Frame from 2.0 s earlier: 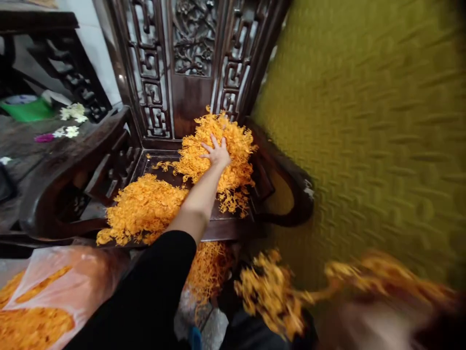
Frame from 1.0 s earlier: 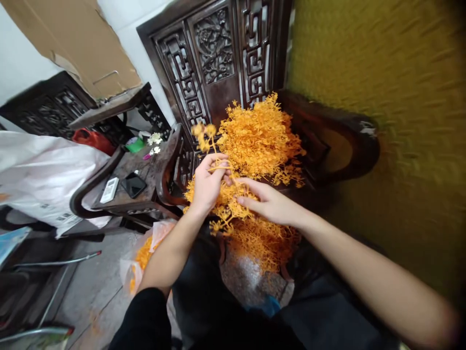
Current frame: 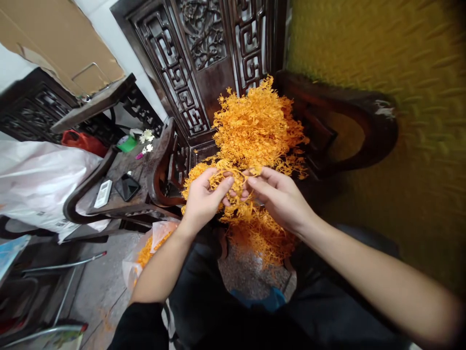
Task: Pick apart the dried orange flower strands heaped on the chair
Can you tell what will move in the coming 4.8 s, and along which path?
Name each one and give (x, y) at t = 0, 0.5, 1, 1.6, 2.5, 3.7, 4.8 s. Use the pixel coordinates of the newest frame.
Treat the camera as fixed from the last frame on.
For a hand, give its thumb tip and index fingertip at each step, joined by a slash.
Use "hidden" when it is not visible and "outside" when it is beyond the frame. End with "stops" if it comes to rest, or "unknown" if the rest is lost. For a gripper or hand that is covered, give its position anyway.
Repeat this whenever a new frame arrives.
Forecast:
orange dried flower strand bunch: (237, 189) (251, 186) (251, 188) (257, 196) (259, 197) (248, 207) (250, 199)
left hand: (237, 177)/(230, 173) (233, 181)/(227, 180) (220, 184)/(224, 174) (252, 168)/(238, 183) (266, 192)/(258, 198) (257, 184)/(253, 178) (252, 179)/(247, 185)
right hand: (246, 178)/(244, 178) (252, 171)/(257, 180) (252, 181)/(261, 189) (247, 187)/(258, 197) (249, 177)/(254, 185) (240, 198)/(237, 187) (261, 168)/(263, 155)

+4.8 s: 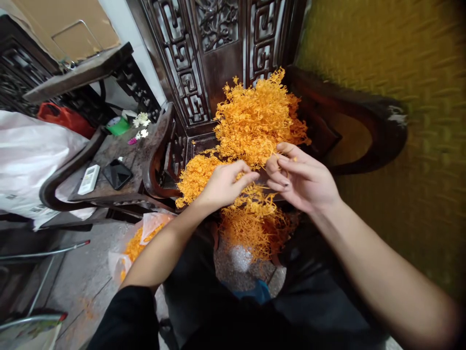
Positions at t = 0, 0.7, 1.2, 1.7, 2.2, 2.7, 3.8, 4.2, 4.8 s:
orange dried flower strand bunch: (256, 196) (259, 183) (257, 179) (241, 181) (251, 177) (264, 163) (247, 181) (242, 188) (242, 203)
left hand: (260, 175)/(253, 181) (249, 170)/(252, 170) (257, 177)/(236, 179) (234, 173)/(213, 178) (234, 175)/(218, 182) unknown
right hand: (275, 164)/(276, 150) (313, 143)/(316, 133) (231, 280)/(218, 247) (243, 192)/(241, 195) (261, 172)/(265, 161) (281, 158)/(282, 150) (249, 171)/(254, 169) (245, 179)/(252, 162) (244, 194)/(246, 176)

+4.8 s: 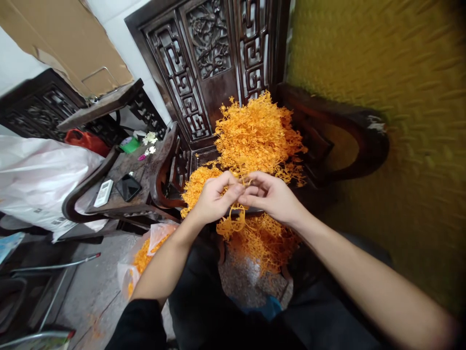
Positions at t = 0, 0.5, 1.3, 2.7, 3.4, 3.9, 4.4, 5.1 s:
orange dried flower strand bunch: (236, 209) (247, 198) (261, 182) (265, 193) (277, 221) (280, 217) (281, 216) (291, 198)
left hand: (244, 185)/(233, 196) (249, 187)/(239, 182) (245, 187)/(239, 194) (250, 166)/(246, 174) (222, 161)/(221, 172) (204, 154)/(201, 170) (235, 182)/(228, 177) (283, 215)/(283, 188)
right hand: (237, 201)/(240, 185) (246, 191)/(247, 181) (265, 164)/(267, 173) (258, 190)/(268, 201) (247, 214)/(268, 220) (251, 203)/(266, 213) (253, 200)/(264, 209) (289, 156)/(289, 164)

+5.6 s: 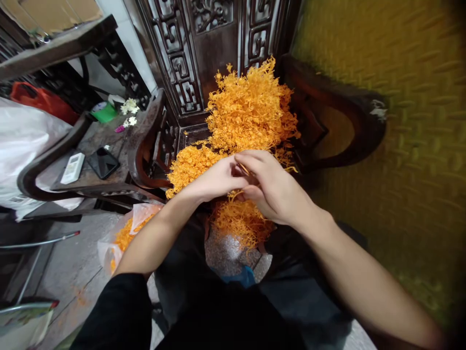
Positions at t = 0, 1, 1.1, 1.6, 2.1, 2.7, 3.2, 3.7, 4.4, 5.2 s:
orange dried flower strand bunch: (244, 177) (256, 197) (249, 191) (276, 206) (321, 221) (243, 178) (219, 154) (229, 160) (240, 166) (232, 162)
left hand: (260, 191)/(254, 180) (234, 179)/(238, 173) (246, 185)/(247, 175) (246, 182)/(228, 185) (194, 146)/(186, 159) (250, 188)/(241, 183) (216, 152)/(210, 163) (203, 149)/(204, 156) (204, 156)/(200, 154) (212, 152)/(206, 134)
right hand: (250, 187)/(238, 157) (247, 191)/(246, 193) (243, 182)/(247, 191) (256, 185)/(264, 196) (305, 176)/(298, 183) (245, 180)/(246, 170) (223, 147)/(221, 148) (208, 139)/(205, 139) (231, 152)/(233, 153) (231, 155)/(231, 156)

